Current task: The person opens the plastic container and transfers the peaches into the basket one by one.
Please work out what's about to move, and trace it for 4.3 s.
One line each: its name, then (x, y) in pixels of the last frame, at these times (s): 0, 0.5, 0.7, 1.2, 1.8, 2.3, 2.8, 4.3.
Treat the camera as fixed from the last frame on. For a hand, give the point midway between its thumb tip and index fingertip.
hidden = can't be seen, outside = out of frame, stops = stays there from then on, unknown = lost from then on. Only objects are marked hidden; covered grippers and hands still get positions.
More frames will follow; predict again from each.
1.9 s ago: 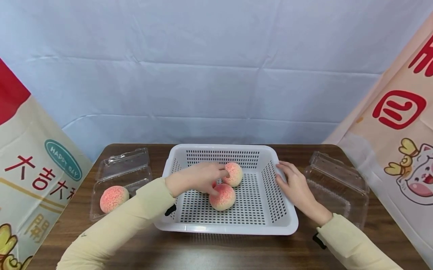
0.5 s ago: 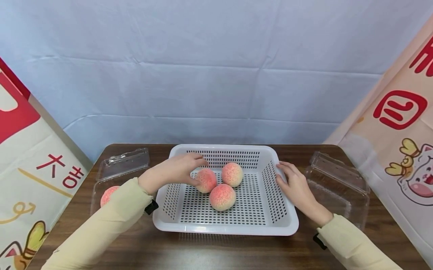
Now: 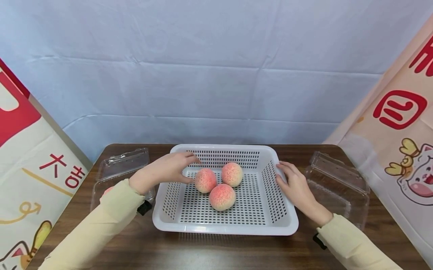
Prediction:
left hand: (201, 174) (190, 170) (187, 170) (175, 169) (165, 169) (158, 172) (152, 177) (138, 190)

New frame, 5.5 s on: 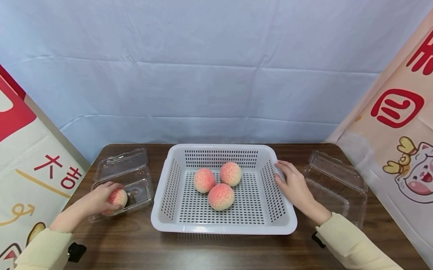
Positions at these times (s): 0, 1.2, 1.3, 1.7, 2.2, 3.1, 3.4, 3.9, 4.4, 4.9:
pink and yellow peach: (114, 200) (115, 194) (116, 194) (118, 189) (120, 186) (126, 180) (129, 178) (131, 176) (135, 173) (140, 170)
left hand: (129, 198) (132, 193) (132, 192) (134, 188) (136, 185) (142, 178) (144, 177) (147, 175) (151, 172) (155, 170)

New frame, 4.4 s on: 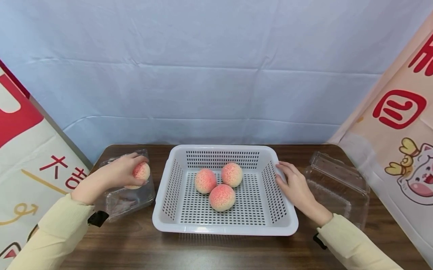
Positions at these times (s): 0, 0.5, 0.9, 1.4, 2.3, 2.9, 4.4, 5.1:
pink and yellow peach: (137, 173) (142, 171) (144, 170) (150, 168) (160, 163) (167, 162) (186, 162) (194, 163)
left hand: (152, 173) (156, 171) (160, 169) (164, 167) (174, 163) (181, 162) (200, 163) (209, 164)

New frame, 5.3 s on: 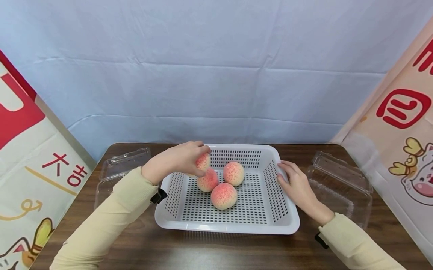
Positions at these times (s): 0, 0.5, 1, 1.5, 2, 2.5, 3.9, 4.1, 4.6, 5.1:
pink and yellow peach: (199, 161) (206, 162) (212, 162) (219, 164) (226, 166) (234, 171) (249, 179) (252, 181) (255, 186) (256, 190)
left hand: (213, 163) (218, 164) (224, 165) (231, 166) (239, 170) (245, 174) (263, 181) (265, 183) (266, 189) (265, 195)

